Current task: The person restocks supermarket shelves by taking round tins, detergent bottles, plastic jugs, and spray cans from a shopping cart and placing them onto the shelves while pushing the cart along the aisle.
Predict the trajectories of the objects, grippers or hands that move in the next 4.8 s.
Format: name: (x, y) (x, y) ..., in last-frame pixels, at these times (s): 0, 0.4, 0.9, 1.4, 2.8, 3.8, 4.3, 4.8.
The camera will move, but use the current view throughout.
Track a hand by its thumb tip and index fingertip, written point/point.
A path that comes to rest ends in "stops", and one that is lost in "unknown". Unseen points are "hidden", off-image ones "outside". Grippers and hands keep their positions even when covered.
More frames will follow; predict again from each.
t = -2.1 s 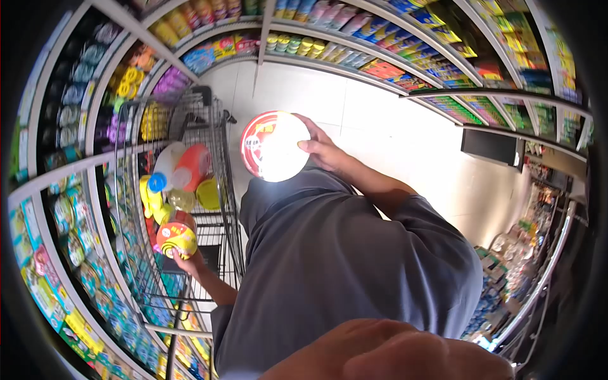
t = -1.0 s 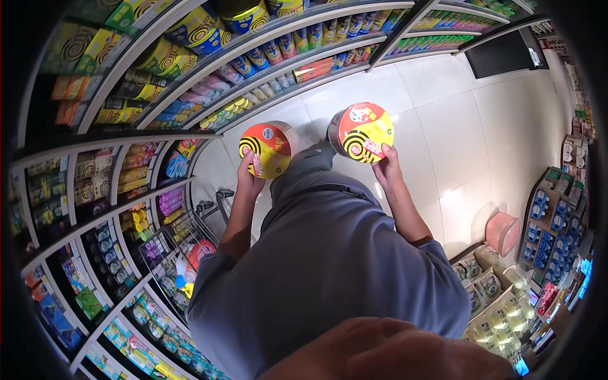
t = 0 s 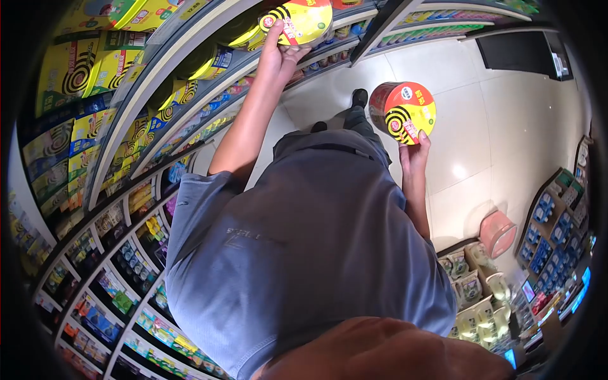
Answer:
red and yellow round tin: (298, 21) (302, 6) (304, 4) (302, 5) hidden hidden hidden hidden
red and yellow round tin: (404, 112) (426, 58) (413, 45) (413, 45) (289, 4) hidden hidden hidden
left hand: (278, 21)/(291, 20) (276, 3)/(292, 7) outside outside outside (243, 9)/(243, 8) (243, 11)/(243, 11) (246, 12)/(246, 12)
right hand: (424, 132)/(415, 116) (451, 70)/(433, 57) (441, 52)/(422, 44) (440, 51)/(420, 42) outside outside (298, 10)/outside (297, 14)/(306, 6)

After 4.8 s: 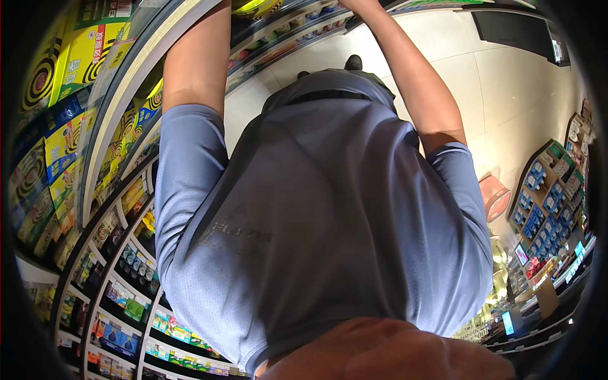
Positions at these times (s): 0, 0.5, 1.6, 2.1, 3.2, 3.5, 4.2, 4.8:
wire shopping cart: (202, 253) (202, 253) (202, 253) (202, 253) (202, 253) (202, 253) (202, 253) (225, 281)
left hand: outside outside outside outside (272, 188)/(272, 184) (298, 214)/(298, 211) (276, 258)/(279, 254) (276, 326)/(276, 325)
right hand: outside outside outside outside (311, 83)/(310, 82) (287, 124)/(285, 122) (206, 212)/(205, 207) (216, 276)/(215, 273)

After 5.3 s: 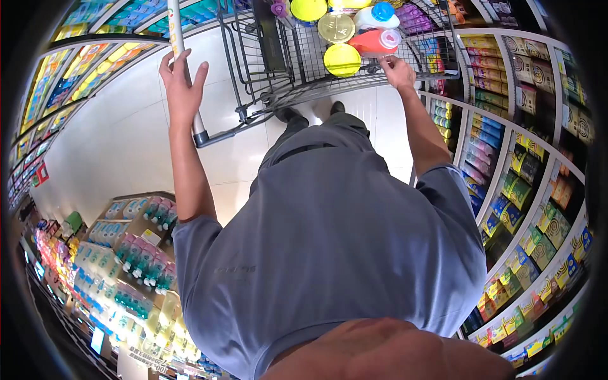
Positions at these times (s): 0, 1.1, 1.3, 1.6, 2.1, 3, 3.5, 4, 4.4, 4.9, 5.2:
wire shopping cart: (323, 52) (313, 49) (313, 51) (314, 53) (310, 74) (282, 87) (283, 101) (272, 110) (270, 108) (257, 101) (239, 98)
left hand: (202, 64)/(190, 51) (193, 78)/(198, 62) (194, 89)/(199, 74) (200, 111)/(203, 97) (209, 148)/(212, 135) (154, 133)/(161, 126) (199, 186)/(199, 171) (171, 141)/(170, 135) (165, 146)/(164, 147) (172, 178)/(166, 179) (177, 200)/(168, 196)
right hand: (379, 59)/(385, 60) (383, 64)/(387, 63) (384, 66)/(387, 65) (385, 74)/(389, 75) (397, 85)/(403, 82) (319, 136)/(326, 133) (333, 146)/(342, 139) (316, 156)/(340, 162) (313, 156)/(336, 157) (324, 146)/(346, 138) (317, 133)/(339, 118)

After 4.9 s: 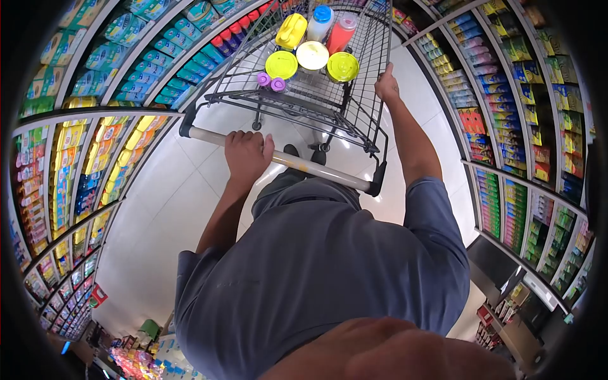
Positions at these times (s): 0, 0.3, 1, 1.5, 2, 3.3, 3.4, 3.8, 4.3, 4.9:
wire shopping cart: (306, 76) (285, 81) (268, 120) (249, 132) (223, 157) (157, 208) (151, 210) (133, 209) (115, 207) (118, 210)
left hand: (268, 137)/(260, 147) (281, 162)/(267, 169) (281, 205)/(274, 221) (269, 223)/(270, 224) (201, 212)/(196, 209) (179, 243)/(174, 246) (174, 245)/(170, 248) (160, 243)/(158, 248) (142, 237)/(141, 243) (120, 234)/(116, 238)
right hand: (380, 80)/(391, 65) (369, 72)/(376, 52) (334, 68)/(331, 46) (286, 71)/(272, 52) (237, 90)/(218, 75) (149, 156)/(151, 147) (139, 160)/(142, 152) (112, 165)/(114, 158) (92, 164)/(94, 159) (92, 173)/(86, 169)

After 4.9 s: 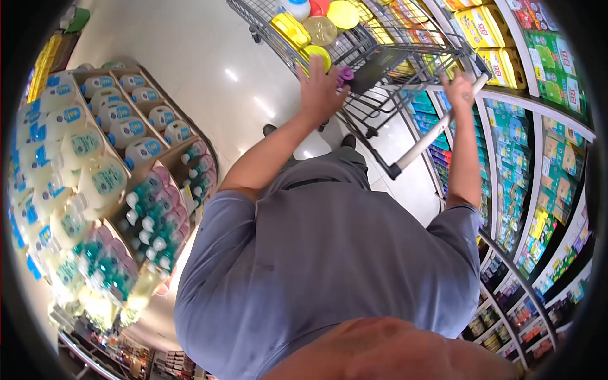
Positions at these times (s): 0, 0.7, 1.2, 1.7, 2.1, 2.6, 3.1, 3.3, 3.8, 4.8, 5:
wire shopping cart: (356, 57) (321, 5) outside outside outside outside outside outside outside hidden hidden
left hand: (343, 86)/(331, 63) (230, 10)/(234, 12) (157, 73)/(160, 69) (134, 16)/(135, 18) outside outside unknown
right hand: (447, 75)/(455, 67) (423, 2)/outside outside outside outside outside outside outside outside unknown

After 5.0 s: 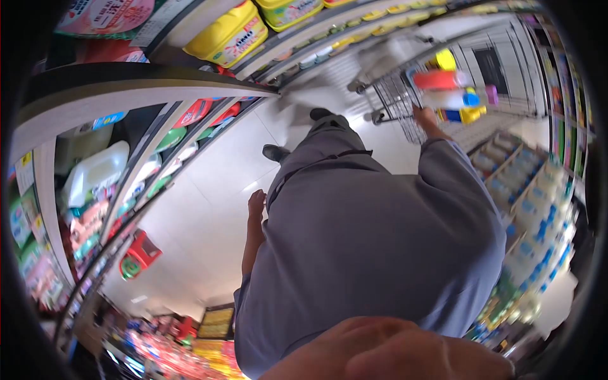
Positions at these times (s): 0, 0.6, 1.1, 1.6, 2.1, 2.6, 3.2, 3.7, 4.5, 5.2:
wire shopping cart: (454, 87) (415, 123) (368, 148) (349, 156) (339, 161) (333, 168) (338, 164) (339, 141) stops
white detergent jug with blue cap: (448, 100) (448, 100) (448, 100) (448, 100) (448, 100) (326, 163) (325, 175) (268, 227) (101, 167) (105, 147)
left hand: (261, 191)/(262, 189) (231, 183)/(233, 182) (277, 202)/(278, 192) (267, 194)/(269, 187) (250, 199)/(254, 195) (247, 200)/(251, 196) (248, 199)/(252, 196) (236, 230)/(241, 202) (112, 187)/(80, 181) (95, 163)/(81, 153)
right hand: (412, 105)/(417, 115) (357, 147)/(364, 151) (315, 179)/(316, 179) (276, 198)/(283, 190) (298, 181)/(309, 181) (304, 164)/(312, 163) (318, 179)/(319, 180) (281, 251)/(291, 231) (113, 149)/(100, 141) (112, 111)/(99, 107)

